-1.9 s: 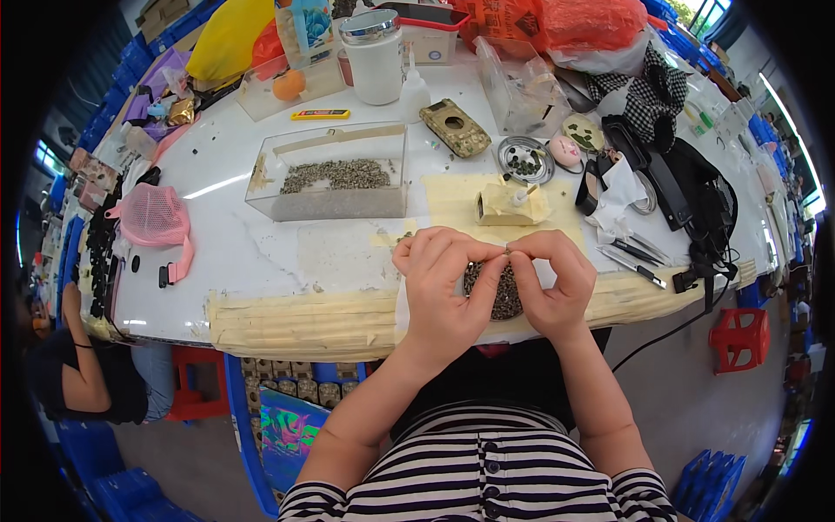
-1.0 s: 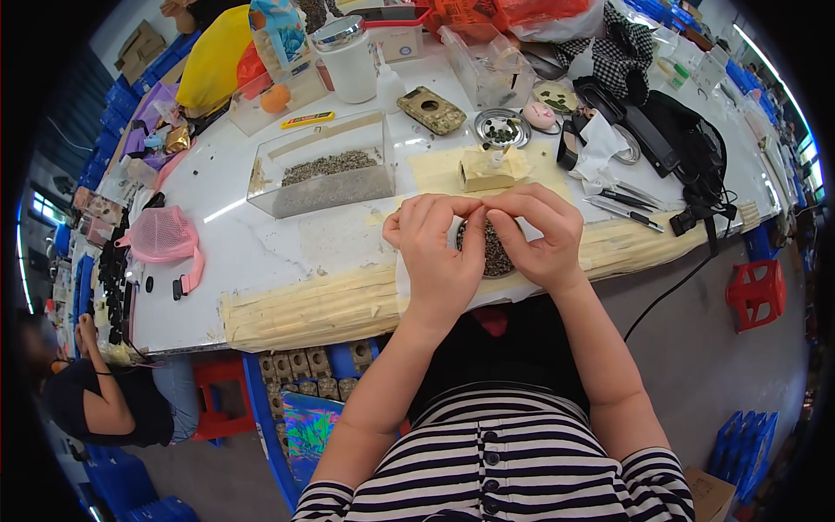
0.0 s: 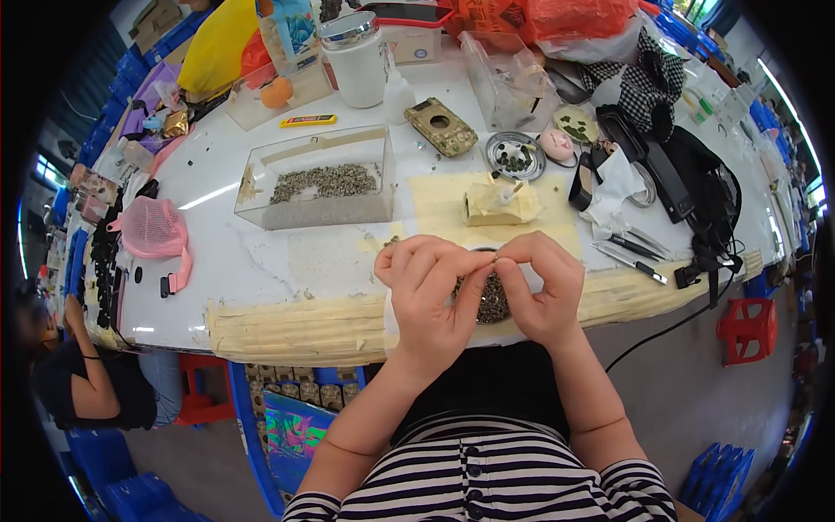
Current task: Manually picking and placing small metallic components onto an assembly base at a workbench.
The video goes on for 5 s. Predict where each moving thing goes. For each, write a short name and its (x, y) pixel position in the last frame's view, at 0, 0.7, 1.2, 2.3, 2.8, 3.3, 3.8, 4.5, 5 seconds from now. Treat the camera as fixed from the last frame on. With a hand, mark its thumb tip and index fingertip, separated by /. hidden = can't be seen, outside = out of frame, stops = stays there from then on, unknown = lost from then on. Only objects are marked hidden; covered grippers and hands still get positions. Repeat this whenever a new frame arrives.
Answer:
small metallic link piece: (496, 260) (498, 279) (524, 284) (522, 276) (521, 282) (521, 283) (520, 284) (501, 258) (507, 261)
left hand: (486, 269)/(487, 261) (487, 287)/(488, 275) (513, 293)/(518, 274) (518, 284)/(521, 265) (517, 290)/(524, 269) (515, 290)/(522, 265) (517, 293)/(518, 268) (490, 263)/(489, 247) (496, 268)/(498, 254)
right hand: (496, 261)/(501, 261) (589, 253)/(586, 251) (528, 289)/(530, 281) (513, 285)/(521, 268) (516, 285)/(520, 272) (514, 288)/(521, 280) (512, 289)/(516, 276) (512, 265)/(511, 251) (509, 264)/(504, 254)

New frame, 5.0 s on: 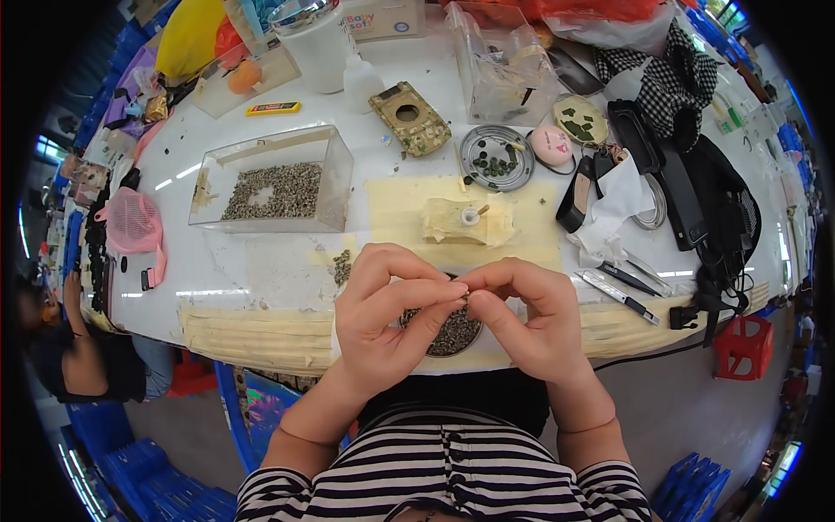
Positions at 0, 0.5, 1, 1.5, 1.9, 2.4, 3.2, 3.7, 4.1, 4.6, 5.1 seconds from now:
left hand: (453, 300)/(454, 288) (450, 295)/(449, 282) (459, 306)/(459, 289) (460, 310)/(459, 294) (461, 315)/(463, 297) (461, 313)/(463, 295) (444, 306)/(443, 294) (447, 303)/(448, 293) stops
right hand: (467, 298)/(464, 285) (470, 294)/(475, 282) (475, 297)/(483, 291) (473, 301)/(483, 298) (471, 303)/(475, 299) (472, 302)/(476, 299) (467, 306)/(461, 283) (464, 310)/(464, 289) (461, 311)/(462, 293) (464, 309)/(464, 288) (465, 301)/(472, 288)

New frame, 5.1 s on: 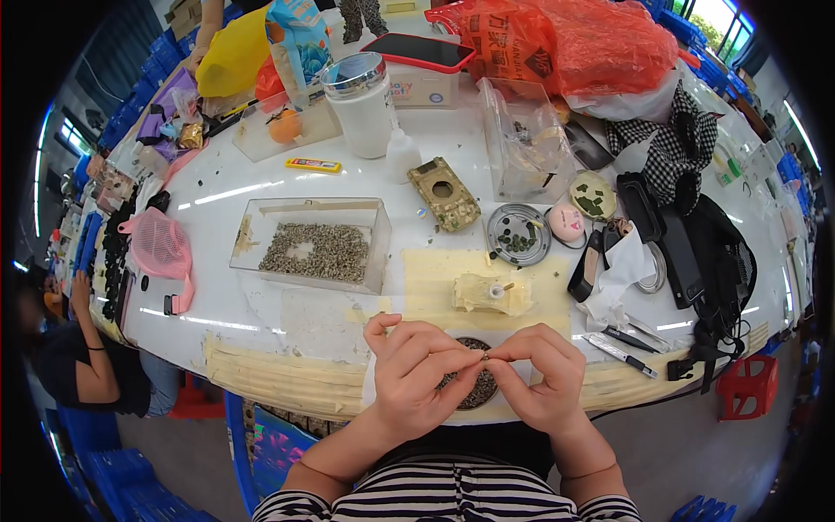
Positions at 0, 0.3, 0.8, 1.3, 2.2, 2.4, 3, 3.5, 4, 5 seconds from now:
small metallic link piece: (485, 358) (487, 362) (479, 364) (485, 362) (481, 353) (481, 351) (482, 353) (480, 352) (480, 351) (304, 239)
left hand: (474, 365)/(475, 358) (473, 366)/(478, 363) (471, 370)/(473, 362) (472, 368)/(475, 364) (471, 361)/(470, 353) (469, 360)/(468, 351) (471, 362)/(470, 353) (470, 361)/(470, 353) (469, 360)/(468, 351) (303, 261)/(297, 242)
right hand: (487, 362)/(494, 351) (482, 366)/(490, 359) (477, 370)/(490, 361) (484, 364)/(498, 361) (492, 360)/(492, 348) (492, 361)/(492, 345) (487, 361)/(488, 348) (490, 357)/(488, 344) (491, 361)/(492, 346) (508, 360)/(506, 350)

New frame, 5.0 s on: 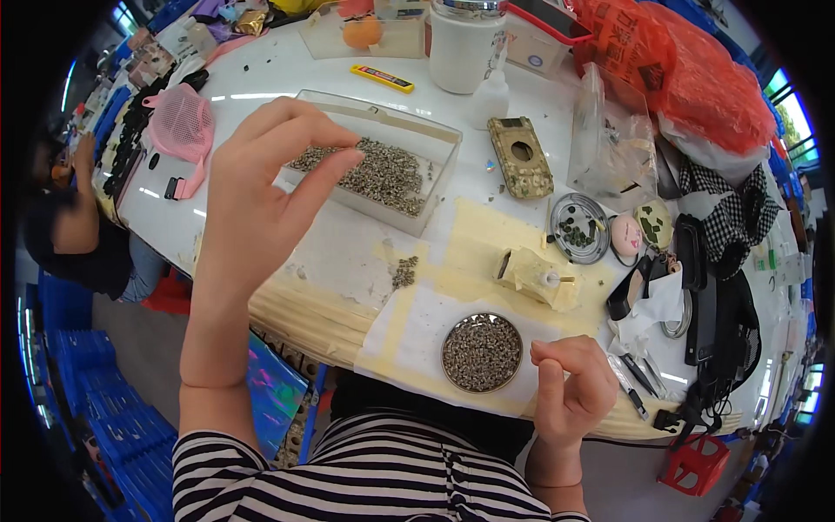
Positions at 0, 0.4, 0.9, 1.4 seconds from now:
left hand: (350, 170)/(351, 146) (391, 164)/(389, 135) (400, 233)/(404, 220) (395, 264)/(394, 254)

